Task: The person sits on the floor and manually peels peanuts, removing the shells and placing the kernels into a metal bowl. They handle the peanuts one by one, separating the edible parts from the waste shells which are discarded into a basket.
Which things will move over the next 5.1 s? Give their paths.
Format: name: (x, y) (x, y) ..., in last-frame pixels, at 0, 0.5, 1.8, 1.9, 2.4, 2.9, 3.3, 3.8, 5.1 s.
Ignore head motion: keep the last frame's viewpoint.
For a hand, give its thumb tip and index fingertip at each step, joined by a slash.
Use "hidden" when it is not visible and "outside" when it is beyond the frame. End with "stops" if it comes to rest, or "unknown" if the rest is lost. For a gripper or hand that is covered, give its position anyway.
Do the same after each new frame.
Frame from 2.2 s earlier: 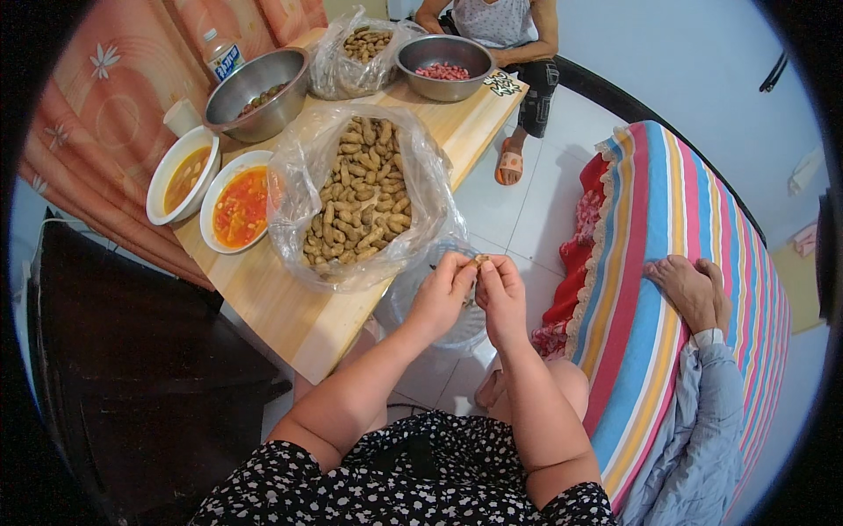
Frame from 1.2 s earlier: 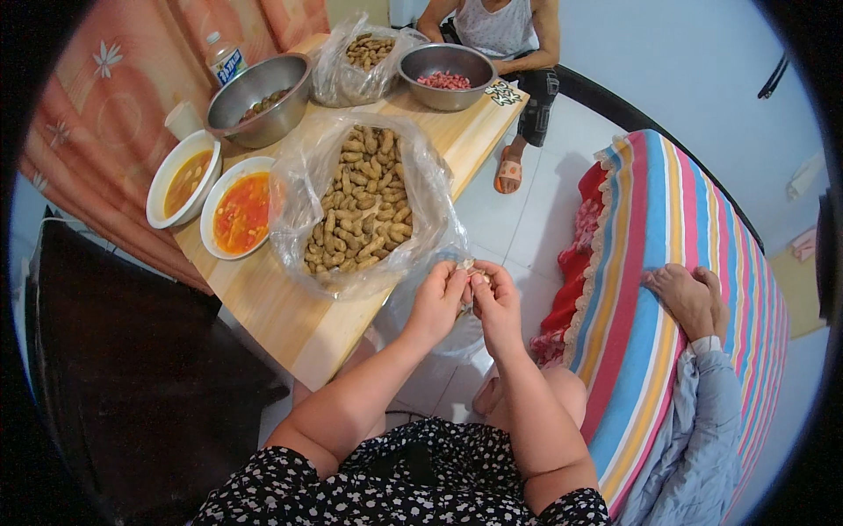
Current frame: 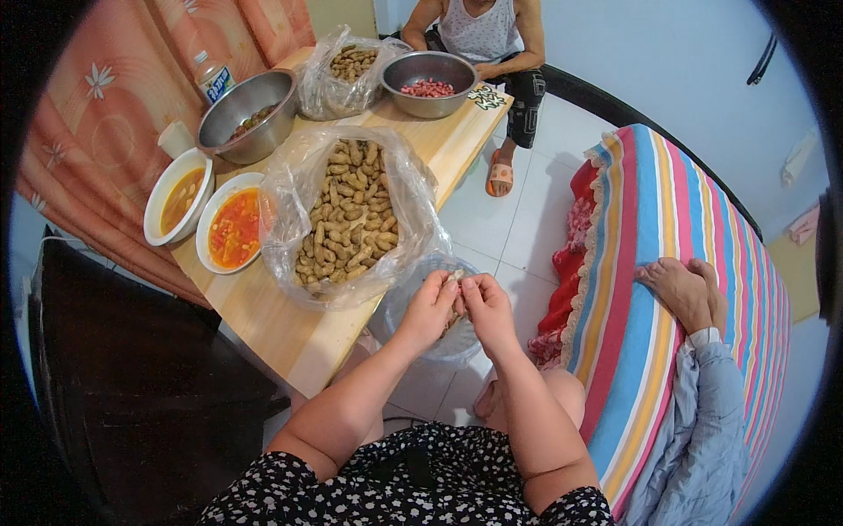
peanut pod: hidden hidden hidden hidden (430, 299) (448, 291) (458, 282) (457, 276) (470, 282)
left hand: (454, 281)/(459, 281) (451, 281)/(449, 277) (447, 274)/(454, 280) (448, 275)/(455, 282) (430, 263)/(440, 266) (443, 272)/(448, 262) (455, 279)/(461, 271) (459, 284)/(464, 269) (465, 296)/(473, 286)
right hand: (465, 284)/(456, 288) (468, 283)/(459, 289) (466, 286)/(456, 288) (465, 284)/(455, 292) (478, 280)/(468, 283) (452, 295)/(448, 293) (456, 289)/(458, 282) (462, 294)/(468, 269) (469, 287)/(465, 275)

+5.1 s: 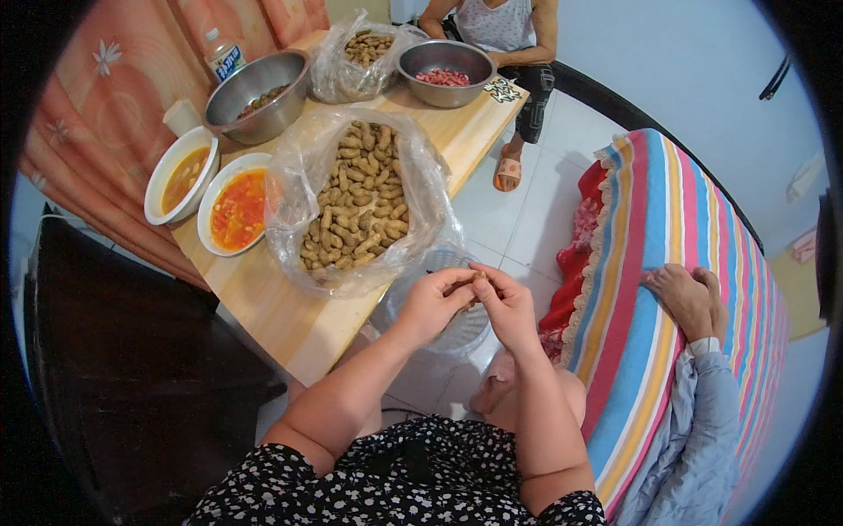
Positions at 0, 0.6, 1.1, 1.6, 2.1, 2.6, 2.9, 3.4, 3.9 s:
peanut pod: hidden hidden hidden hidden hidden hidden hidden (405, 236) (465, 280)
left hand: (473, 290)/(481, 280) (462, 276)/(475, 276) (460, 271)/(470, 271) (466, 283)/(473, 285) (460, 278)/(462, 270) (358, 229)/(366, 216) (337, 244)/(349, 229) (392, 245)/(398, 228) (456, 287)/(450, 277)
right hand: (478, 281)/(473, 268) (485, 272)/(470, 267) (495, 267)/(481, 268) (482, 271)/(461, 271) (484, 276)/(473, 277) (491, 275)/(483, 271) (489, 275)/(483, 273) (477, 277)/(466, 276) (472, 295)/(467, 281)

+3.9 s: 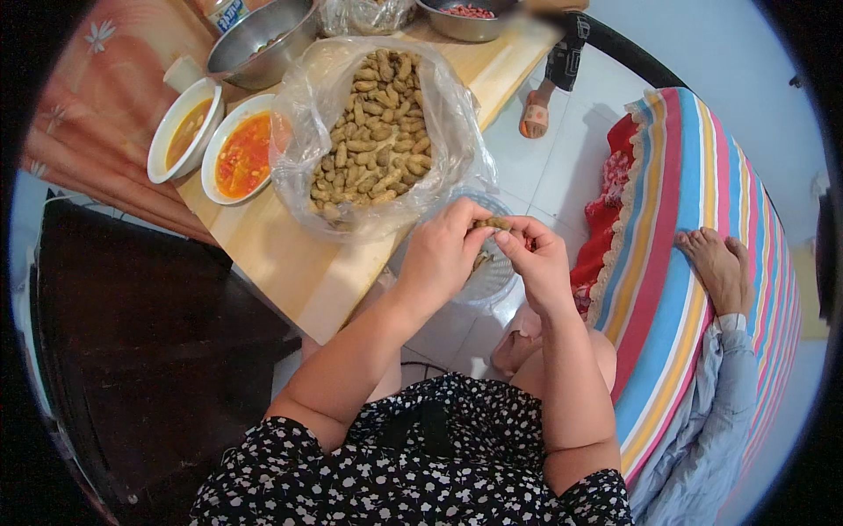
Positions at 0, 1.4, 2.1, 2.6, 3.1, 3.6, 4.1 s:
peanut pod: (495, 224) (485, 297) (481, 278) (482, 253) (480, 235) (473, 228) (480, 228)
left hand: (485, 231)/(479, 219) (485, 308)/(496, 287) (475, 283)/(481, 267) (473, 254)/(476, 246) (471, 224)/(476, 221) (467, 217)/(474, 214) (473, 223)/(480, 221)
right hand: (503, 240)/(497, 225) (491, 294)/(486, 297) (489, 277)/(480, 275) (495, 246)/(484, 257) (495, 232)/(483, 233) (499, 243)/(493, 241) (483, 234)/(472, 239)

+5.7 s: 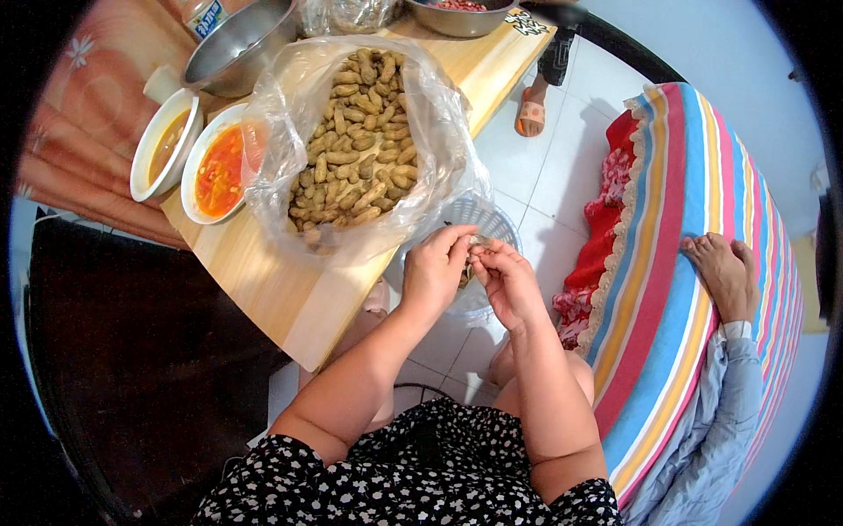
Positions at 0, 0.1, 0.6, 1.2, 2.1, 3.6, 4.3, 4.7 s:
peanut pod: hidden hidden hidden (394, 167) (494, 250) (504, 245) (502, 249) (479, 239)
left hand: (466, 243)/(470, 233) (464, 238)/(468, 225) (398, 207)/(402, 189) (399, 185)/(398, 160) (483, 240)/(490, 249) (495, 254)/(491, 244) (486, 251)/(489, 239) (471, 236)/(471, 233)
right hand: (486, 248)/(479, 241) (496, 242)/(486, 239) (494, 235)/(486, 222) (492, 235)/(483, 238) (499, 259)/(498, 245) (512, 245)/(493, 235) (517, 235)/(495, 236) (507, 234)/(484, 238)

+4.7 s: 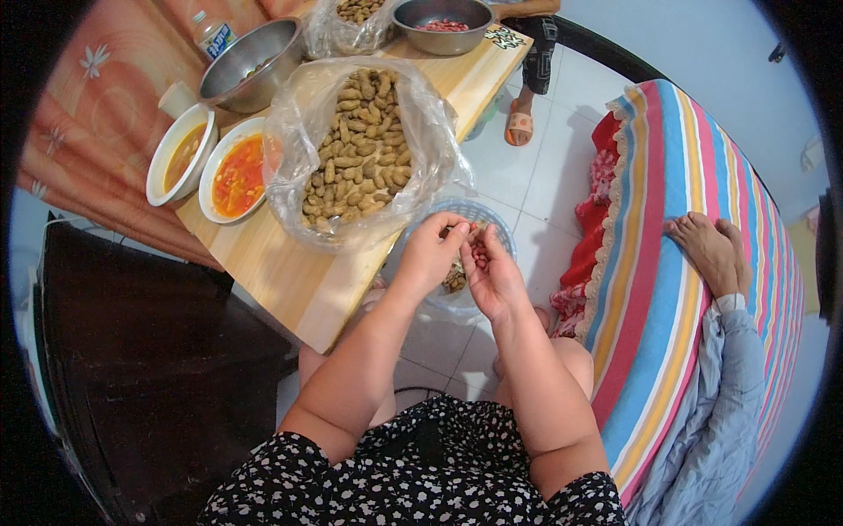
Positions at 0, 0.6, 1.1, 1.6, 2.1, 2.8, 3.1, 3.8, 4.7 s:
handful of red peanut kernels: (481, 254) (490, 251) (516, 256) (518, 257) (514, 257) (516, 246) (529, 230) (466, 18) hidden
left hand: (464, 228)/(464, 227) (477, 244)/(483, 230) (461, 229)/(459, 224) (467, 231)/(465, 227) (466, 232)/(464, 229) (464, 226)/(469, 228) (477, 224)/(489, 220) (404, 181)/(421, 141) (269, 180)/(276, 174)
right hand: (496, 223)/(475, 228) (502, 224)/(489, 229) (520, 231)/(505, 228) (520, 229)/(509, 223) (517, 230)/(506, 224) (529, 230)/(512, 222) (544, 216)/(526, 203) outside/(461, 2) (385, 174)/(385, 134)

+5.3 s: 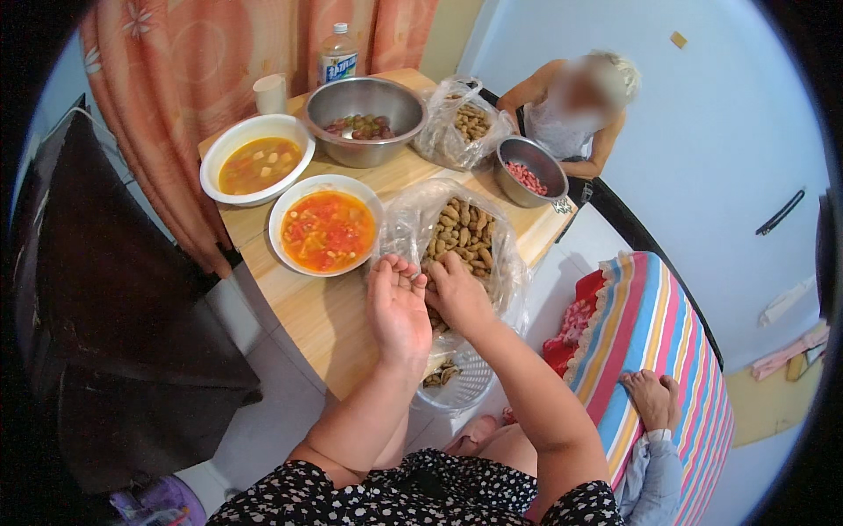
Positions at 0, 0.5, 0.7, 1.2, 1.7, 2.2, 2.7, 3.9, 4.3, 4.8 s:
handful of unshelled peanuts: (433, 284) (534, 331) (532, 366) (492, 354) (496, 357) (499, 364) (502, 350) (510, 359) stops
peanut pod: hidden hidden hidden hidden (533, 335) (518, 354) (520, 347) (533, 355) (531, 353) (525, 352)
left hand: (384, 263)/(391, 261) (479, 314)/(488, 311) (513, 353)/(524, 345) (490, 338)/(500, 342) (504, 336)/(504, 337) (517, 351)/(517, 352) (518, 354)/(516, 350) (531, 363)/(532, 355) (528, 359)/(529, 350) (525, 359)/(527, 351)
right hand: (429, 287)/(433, 269) (560, 301)/(538, 304) (560, 347)/(544, 345) (546, 352)/(532, 336) (536, 340)/(527, 330) (526, 349)/(520, 345) (527, 351)/(521, 346) (536, 355)/(535, 350) (524, 360)/(524, 335) (530, 353)/(519, 342)

